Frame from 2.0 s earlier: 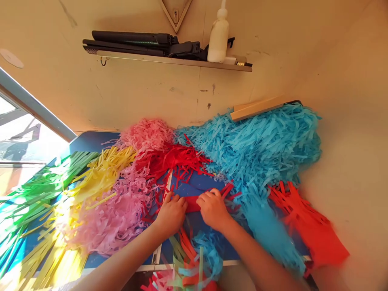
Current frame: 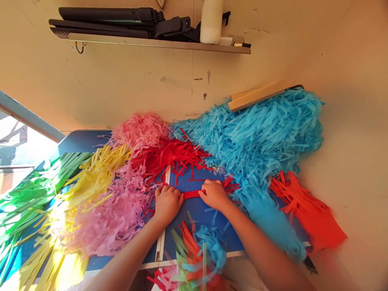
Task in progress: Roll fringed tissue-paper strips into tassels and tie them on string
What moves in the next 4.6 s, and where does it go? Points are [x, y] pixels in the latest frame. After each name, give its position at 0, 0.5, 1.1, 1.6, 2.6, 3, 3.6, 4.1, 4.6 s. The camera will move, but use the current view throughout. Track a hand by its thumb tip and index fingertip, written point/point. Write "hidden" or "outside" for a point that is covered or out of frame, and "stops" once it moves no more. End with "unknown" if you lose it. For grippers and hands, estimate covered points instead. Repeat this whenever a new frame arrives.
left hand: [182, 193]/[179, 198] [187, 202]/[186, 198] [182, 198]/[184, 200] [181, 196]/[180, 199] [187, 197]/[189, 197] [188, 194]/[188, 196] [186, 195]/[190, 195] [181, 195]/[179, 198] [181, 194]/[184, 193]

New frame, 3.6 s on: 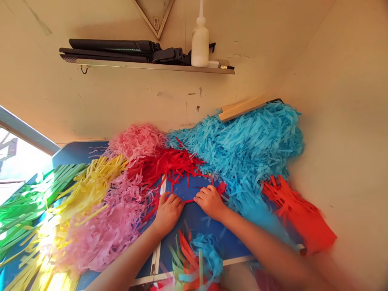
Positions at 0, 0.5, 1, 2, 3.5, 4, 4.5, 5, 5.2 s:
red fringed tissue-paper tassel: [189, 201] [189, 202] [189, 202] [189, 198] [195, 215] [196, 227] [197, 219] [200, 224] [200, 221]
left hand: [182, 203]/[186, 203] [178, 203]/[176, 206] [178, 202]/[181, 202] [185, 199]/[187, 201] [191, 212]/[193, 210] [190, 211]/[194, 208] [193, 215]/[196, 214] [197, 226]/[199, 229] [200, 224]/[201, 221]
right hand: [195, 198]/[194, 201] [202, 200]/[203, 202] [202, 197]/[203, 200] [189, 199]/[189, 196] [201, 209]/[193, 209] [202, 213]/[191, 207] [203, 208]/[197, 210] [209, 221]/[205, 224] [209, 215]/[208, 217]

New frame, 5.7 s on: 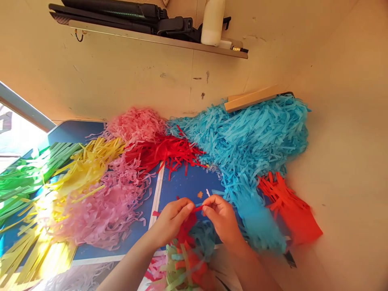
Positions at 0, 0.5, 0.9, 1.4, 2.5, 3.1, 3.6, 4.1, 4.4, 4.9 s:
red fringed tissue-paper tassel: [195, 210] [196, 210] [200, 213] [196, 211] [192, 207] [197, 214] [195, 217] [196, 214] [196, 216] [193, 218]
left hand: [192, 206]/[193, 215] [193, 207]/[193, 217] [195, 214]/[197, 220] [194, 215]/[194, 218] [188, 206]/[190, 211] [193, 213]/[197, 215] [196, 217]/[195, 218] [191, 218]/[195, 215] [192, 218]/[196, 218] [194, 216]/[195, 220]
right hand: [204, 207]/[204, 208] [203, 207]/[204, 208] [204, 211]/[205, 211] [198, 213]/[199, 217] [196, 208]/[193, 206] [200, 212]/[199, 212] [200, 214]/[198, 218] [200, 213]/[197, 215] [202, 215]/[198, 217] [201, 216]/[198, 218]

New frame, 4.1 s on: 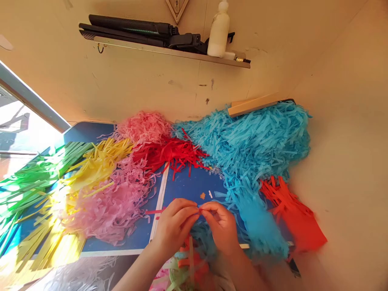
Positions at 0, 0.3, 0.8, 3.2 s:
red fringed tissue-paper tassel: [199, 211] [199, 213] [197, 215] [172, 234]
left hand: [195, 214]/[198, 212] [195, 214]/[199, 215] [197, 213]/[199, 216] [212, 244]/[208, 247]
right hand: [203, 211]/[200, 212] [205, 212]/[202, 213] [204, 213]/[201, 215] [305, 183]/[297, 185]

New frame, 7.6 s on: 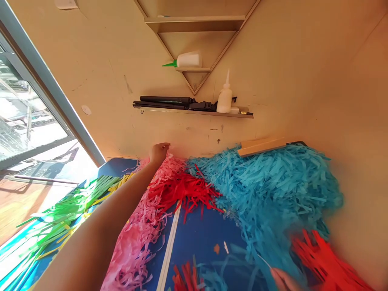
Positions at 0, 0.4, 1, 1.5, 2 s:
white string: hidden [268, 255] [227, 250] [237, 277] outside
small pink paper strip: [168, 150] [163, 152] [211, 259] [213, 262] [211, 272]
left hand: [172, 146]/[170, 144] [162, 155]/[164, 155] [206, 262]/[209, 265] [206, 267]/[214, 267] [212, 274]/[210, 279]

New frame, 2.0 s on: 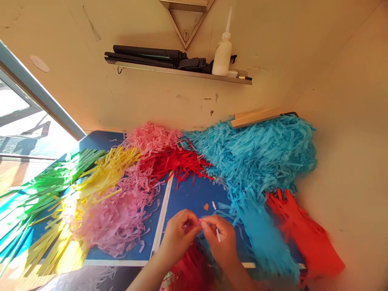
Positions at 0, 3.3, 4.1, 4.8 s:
yellow fringed tissue-paper sheet: [96, 184] [77, 186] [71, 190] [69, 186]
left hand: [200, 224]/[199, 227] [107, 187]/[105, 190] [97, 175]/[96, 181] [87, 174]/[89, 174]
right hand: [203, 221]/[200, 225] [196, 223]/[193, 215] [138, 211]/[132, 208] [100, 184]/[104, 186]

